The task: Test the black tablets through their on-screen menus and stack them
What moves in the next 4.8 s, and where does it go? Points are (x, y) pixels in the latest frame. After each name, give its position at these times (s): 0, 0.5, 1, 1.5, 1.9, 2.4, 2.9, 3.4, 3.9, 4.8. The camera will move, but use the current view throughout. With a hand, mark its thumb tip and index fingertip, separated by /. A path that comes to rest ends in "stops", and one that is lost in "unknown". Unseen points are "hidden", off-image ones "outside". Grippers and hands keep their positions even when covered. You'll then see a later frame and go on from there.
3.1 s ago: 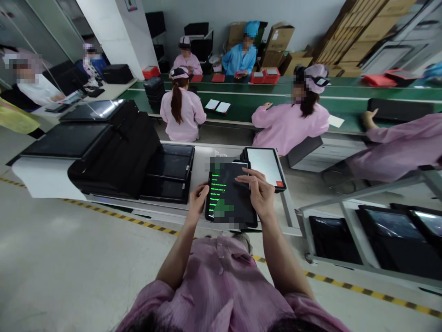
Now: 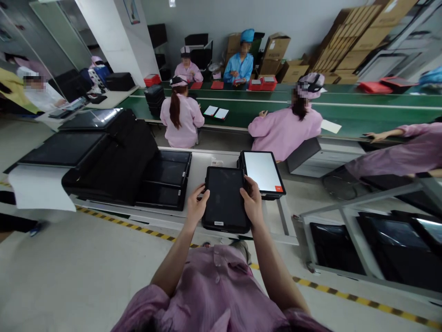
left hand: (208, 190)/(208, 185) (207, 188)/(210, 185) (204, 189)/(207, 187) (203, 195)/(206, 193) (204, 195)/(207, 195) stops
right hand: (241, 188)/(244, 176) (239, 185)/(245, 173) (237, 185)/(243, 173) (234, 206)/(246, 183) (248, 199)/(253, 187) (232, 223)/(250, 195) (233, 214)/(247, 192) (236, 211)/(248, 189) (221, 207)/(216, 204) (220, 206)/(214, 196)

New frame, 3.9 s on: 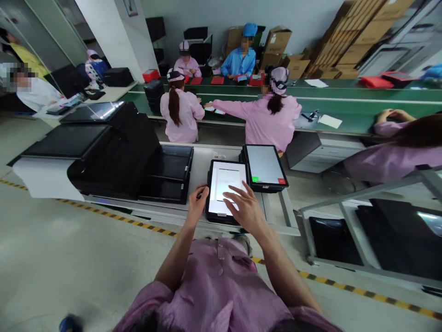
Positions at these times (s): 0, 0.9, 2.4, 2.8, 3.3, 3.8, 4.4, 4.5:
right hand: (226, 199)/(220, 196) (225, 197)/(219, 188) (239, 180)/(235, 170) (236, 176)/(231, 170) (239, 174)/(234, 168) (241, 178)/(236, 170) (251, 183)/(250, 172) (251, 183)/(250, 172)

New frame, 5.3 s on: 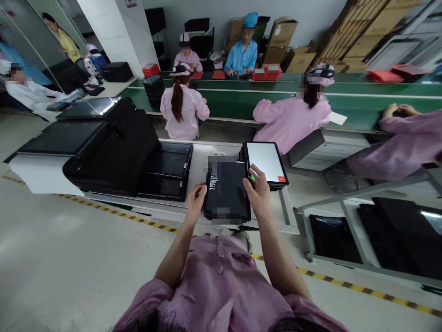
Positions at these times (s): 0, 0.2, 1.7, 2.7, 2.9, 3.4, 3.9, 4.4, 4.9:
black tablet: (227, 191) (228, 190) (228, 190) (227, 190) (227, 190) (227, 190) (253, 190) (271, 160) (269, 160)
black tablet: hidden hidden hidden hidden hidden hidden (221, 177) (225, 191) (226, 191)
left hand: (206, 186)/(209, 187) (206, 185)/(209, 189) (205, 186)/(209, 189) (205, 186)/(209, 189) (205, 186)/(209, 189) (207, 186)/(208, 193) (229, 193)/(229, 193) (211, 181)/(208, 177) (211, 181)/(209, 178)
right hand: (244, 179)/(249, 166) (241, 175)/(238, 167) (241, 171)/(236, 164) (244, 184)/(235, 180) (243, 182)/(235, 177) (251, 189)/(247, 182) (264, 186)/(262, 185) (280, 159)/(279, 155) (281, 159)/(281, 154)

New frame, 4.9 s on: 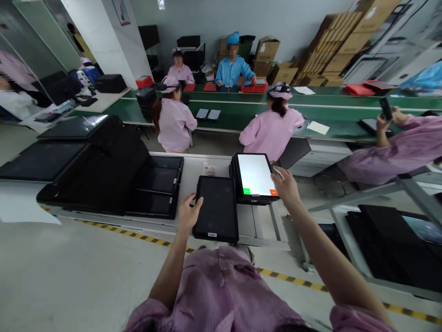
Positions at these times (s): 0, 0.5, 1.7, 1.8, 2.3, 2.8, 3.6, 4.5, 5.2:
left hand: (201, 197)/(198, 193) (201, 195)/(201, 193) (195, 194)/(200, 193) (194, 194)/(200, 193) (192, 211)/(198, 207) (205, 236)/(196, 210) (191, 219)/(194, 210) (196, 202)/(196, 207) (195, 202)/(197, 207)
right hand: (268, 174)/(268, 169) (229, 195)/(235, 181) (226, 207)/(235, 192) (225, 207)/(234, 192) (233, 207)/(238, 191) (227, 208)/(236, 193) (222, 230)/(236, 200) (215, 220)/(210, 209) (204, 240)/(196, 229)

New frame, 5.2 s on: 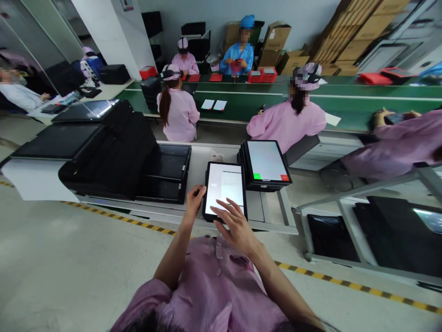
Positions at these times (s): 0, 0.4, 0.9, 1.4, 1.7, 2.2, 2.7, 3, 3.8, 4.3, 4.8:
right hand: (216, 221)/(209, 210) (221, 217)/(214, 203) (218, 218)/(209, 208) (223, 220)/(213, 215) (226, 224)/(218, 218) (219, 219)/(211, 208) (214, 220)/(206, 208) (214, 220)/(207, 207) (228, 206)/(223, 193) (240, 187)/(235, 179) (240, 187)/(234, 182)

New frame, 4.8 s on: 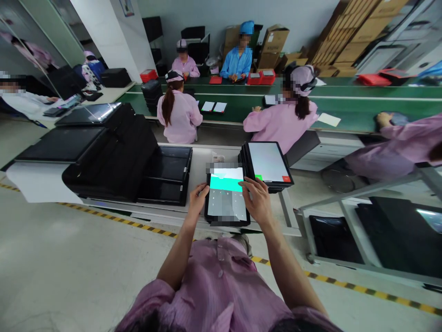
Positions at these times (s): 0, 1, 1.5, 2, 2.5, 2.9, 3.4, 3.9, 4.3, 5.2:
right hand: (242, 189)/(235, 184) (242, 192)/(237, 184) (240, 190)/(235, 184) (242, 187)/(237, 180) (241, 182)/(235, 179) (244, 183)/(238, 178) (245, 182)/(240, 175) (253, 191)/(250, 181) (250, 192)/(246, 183) (236, 179)/(233, 171)

